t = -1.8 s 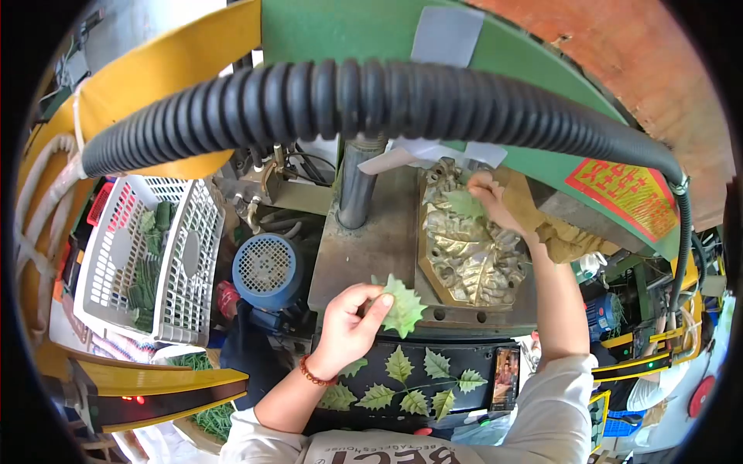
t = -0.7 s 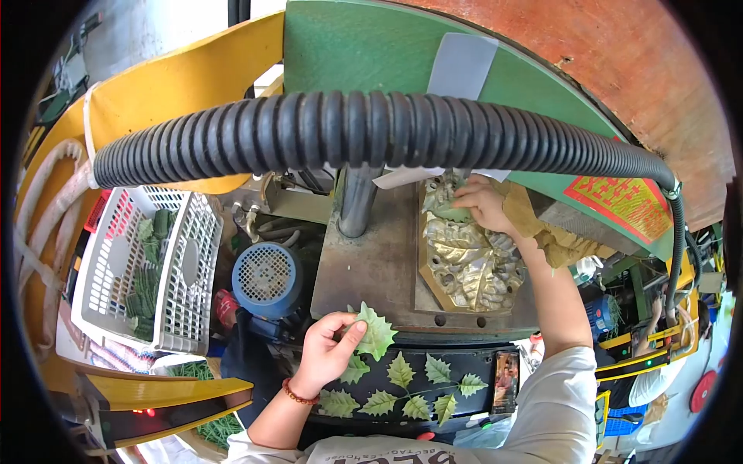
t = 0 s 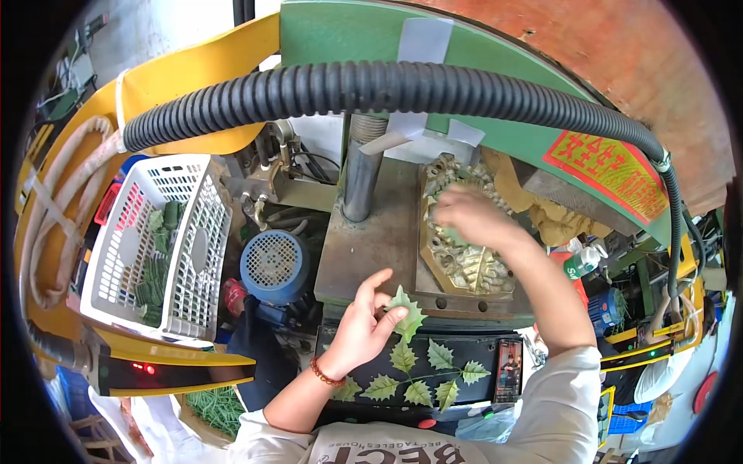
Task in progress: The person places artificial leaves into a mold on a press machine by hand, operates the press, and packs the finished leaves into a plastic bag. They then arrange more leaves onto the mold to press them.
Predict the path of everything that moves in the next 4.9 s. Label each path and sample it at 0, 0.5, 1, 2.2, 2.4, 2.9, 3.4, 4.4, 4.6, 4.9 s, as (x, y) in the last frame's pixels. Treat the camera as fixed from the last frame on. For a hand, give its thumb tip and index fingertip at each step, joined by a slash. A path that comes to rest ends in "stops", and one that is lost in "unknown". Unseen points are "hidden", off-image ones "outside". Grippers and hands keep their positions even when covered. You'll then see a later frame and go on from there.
small stack of green leaves: (405, 314) (405, 316) (394, 315) (382, 332) (394, 328) (423, 317) (386, 316) (436, 333) (421, 320) (401, 299)
green serrated leaf: hidden hidden hidden (448, 332) (451, 349) (488, 243) (503, 246) stops
green serrated leaf: hidden hidden hidden hidden hidden hidden (466, 344) (498, 273) stops
left hand: (403, 309)/(401, 304) (404, 306)/(398, 308) (419, 297)/(417, 294) (393, 299)/(398, 299) (433, 339)/(439, 337) (423, 310)/(423, 311) (383, 306)/(383, 304) (443, 329)/(450, 314) (471, 313)/(487, 293) (462, 299)/(470, 277)
right hand: (453, 219)/(451, 220) (465, 241)/(467, 226) (503, 200)/(503, 199) (467, 329)/(465, 321) (456, 330)/(455, 322) (509, 233)/(511, 232) (483, 335)/(488, 333) (509, 257)/(511, 238) (497, 264)/(499, 241) (507, 276)/(504, 250)

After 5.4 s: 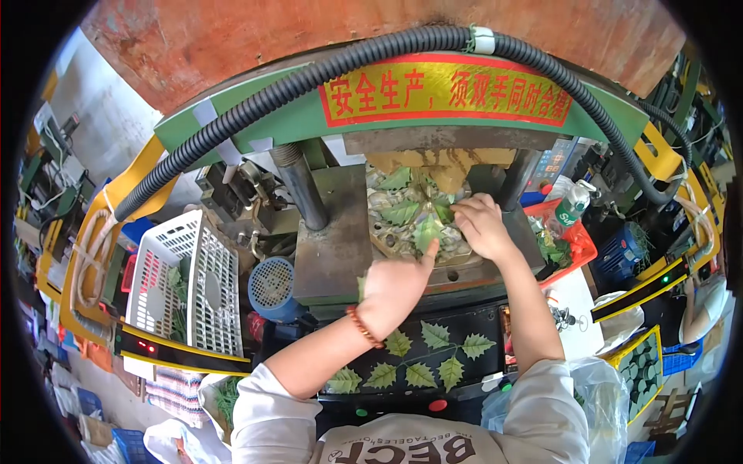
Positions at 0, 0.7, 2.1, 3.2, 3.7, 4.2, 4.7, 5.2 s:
small stack of green leaves: (362, 287) hidden (337, 379) stops
green leafy sprig: hidden (418, 188) (426, 351) stops
bunch of green leaves: hidden hidden hidden (396, 401) (387, 380) (384, 382) (383, 383) (364, 362)
left hand: (414, 273)/(423, 241) (405, 211)/(399, 214) (365, 413)/(350, 416) (397, 392)/(390, 394) (375, 368)/(371, 371) (379, 376)/(388, 359) (387, 364)/(384, 367) (352, 339)/(345, 352)
right hand: (457, 219)/(455, 211) (456, 136)/(435, 127) (504, 391)/(517, 392) (400, 403)/(399, 390) (422, 398)/(424, 391) (416, 375)/(418, 367) (400, 369)/(403, 363) (397, 395)/(401, 390)

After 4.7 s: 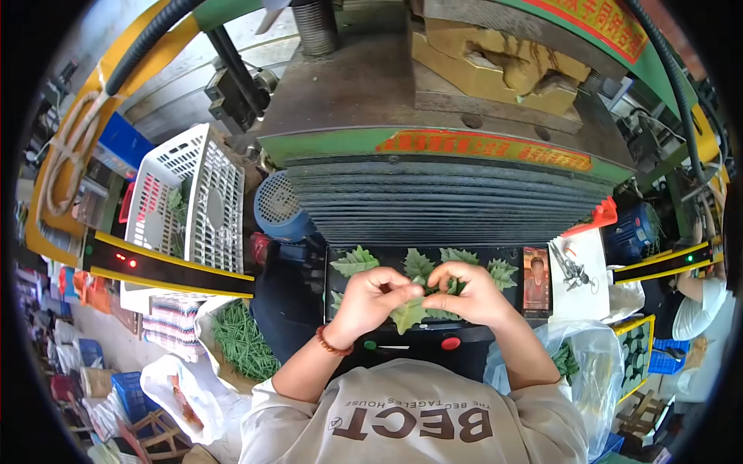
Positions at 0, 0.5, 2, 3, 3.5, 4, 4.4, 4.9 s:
bunch of green leaves: (407, 311) (387, 284) (437, 264) (391, 202) (395, 206) (362, 207) (390, 221) (371, 227)
green serrated leaf: hidden hidden hidden hidden (402, 159) (429, 92) (434, 88) (434, 88)
green serrated leaf: hidden hidden hidden hidden hidden hidden (399, 200) (434, 124)
left hand: (414, 288)/(410, 292) (377, 255)/(366, 270) (430, 252)/(428, 251) (386, 205)/(373, 220) (395, 189)/(394, 196) (357, 202)/(356, 197) (384, 202)/(382, 200) (368, 218)/(369, 213)
right hand: (429, 295)/(434, 288) (429, 325)/(435, 319) (451, 247)/(453, 239) (452, 29)/(430, 30) (407, 146)/(399, 139) (443, 95)/(436, 84) (402, 194)/(401, 186) (435, 119)/(430, 113)

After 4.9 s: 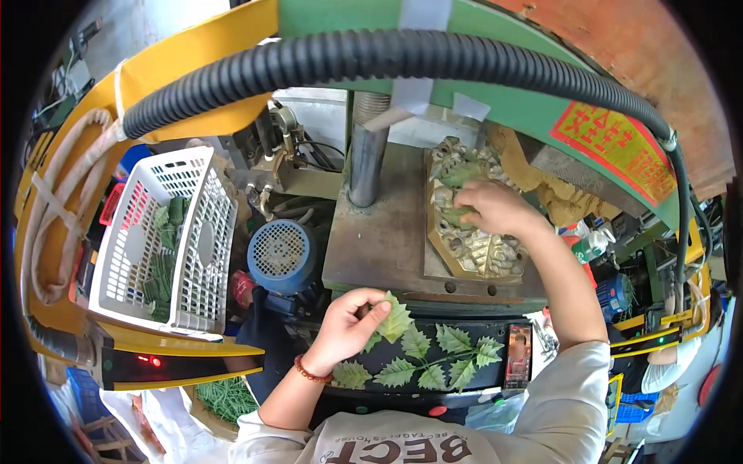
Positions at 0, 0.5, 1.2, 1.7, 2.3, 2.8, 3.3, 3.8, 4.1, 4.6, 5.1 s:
bunch of green leaves: (392, 318) (404, 319) (430, 323) (413, 323) hidden hidden hidden hidden hidden hidden hidden
green serrated leaf: hidden hidden hidden hidden (460, 303) (504, 222) stops
green serrated leaf: hidden hidden hidden hidden hidden hidden hidden hidden (371, 406) (392, 404) (413, 401)
left hand: (390, 309)/(392, 304) (400, 309)/(401, 302) (419, 316)/(419, 293) (421, 312)/(421, 271) (470, 309)/(467, 258) (347, 347)/(343, 335) (335, 374)/(331, 364) (351, 383)/(349, 381) (373, 393)/(375, 388) (413, 384)/(413, 361) (414, 386)/(408, 369)
right hand: (460, 212)/(457, 206) (474, 215)/(478, 208) (462, 242)/(468, 218) (497, 168)/(510, 150) (481, 292)/(487, 288) (520, 218)/(523, 219) (412, 361)/(411, 360) (370, 385)/(383, 384) (387, 395)/(398, 398) (428, 381)/(435, 376) (428, 383)/(430, 375)

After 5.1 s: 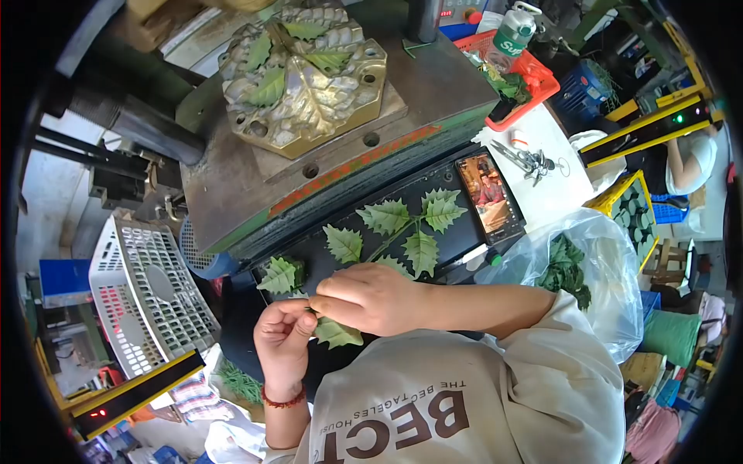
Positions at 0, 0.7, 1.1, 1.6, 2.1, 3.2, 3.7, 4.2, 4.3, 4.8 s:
green serrated leaf: (337, 332) (289, 254) (299, 212) (311, 103) (311, 103) (311, 103) (311, 103) hidden hidden hidden
green leafy sprig: hidden hidden hidden hidden hidden (366, 252) (387, 237) (387, 237) (387, 237) (367, 252)
left hand: (312, 319)/(306, 298) (278, 279)/(272, 267) (280, 206)/(273, 197) (304, 149)/(303, 119) (291, 106)/(289, 94) (333, 340)/(329, 342) (339, 343)/(330, 352) (339, 350)/(333, 352) (331, 338)/(328, 332) (340, 292)/(335, 285)
right hand: (329, 307)/(321, 299) (299, 248)/(300, 253) (360, 236)/(346, 248) (387, 230)/(378, 230) (358, 54)/(342, 48) (417, 262)/(419, 265) (491, 264)/(508, 266) (492, 267)/(508, 266) (470, 258)/(471, 254) (402, 240)/(395, 229)

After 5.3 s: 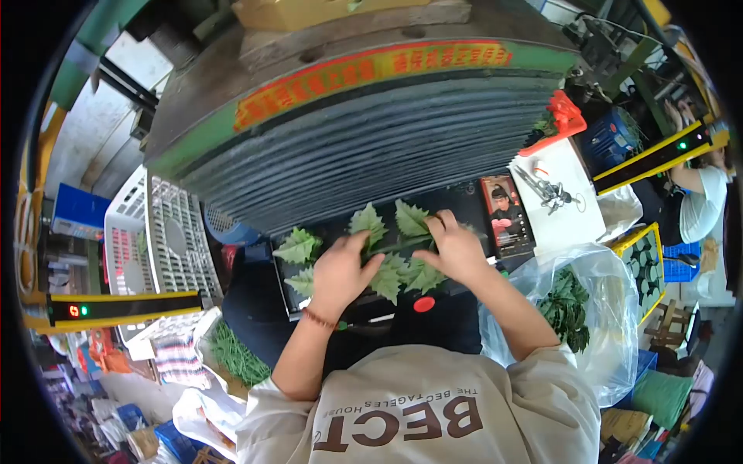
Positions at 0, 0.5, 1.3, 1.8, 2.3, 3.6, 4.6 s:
bunch of green leaves: hidden (362, 290) (323, 295) (334, 317) (345, 283) (317, 231) (294, 191)
left hand: (376, 254)/(364, 237) (348, 277)/(347, 278) (308, 279)/(300, 283) (328, 255)/(324, 248) (312, 278)/(304, 257) (314, 219)/(319, 232) (276, 182)/(276, 198)
right hand: (422, 249)/(432, 228) (374, 299)/(375, 291) (372, 320)/(371, 323) (338, 301)/(338, 298) (364, 286)/(367, 285) (330, 257)/(315, 238) (341, 6)/outside

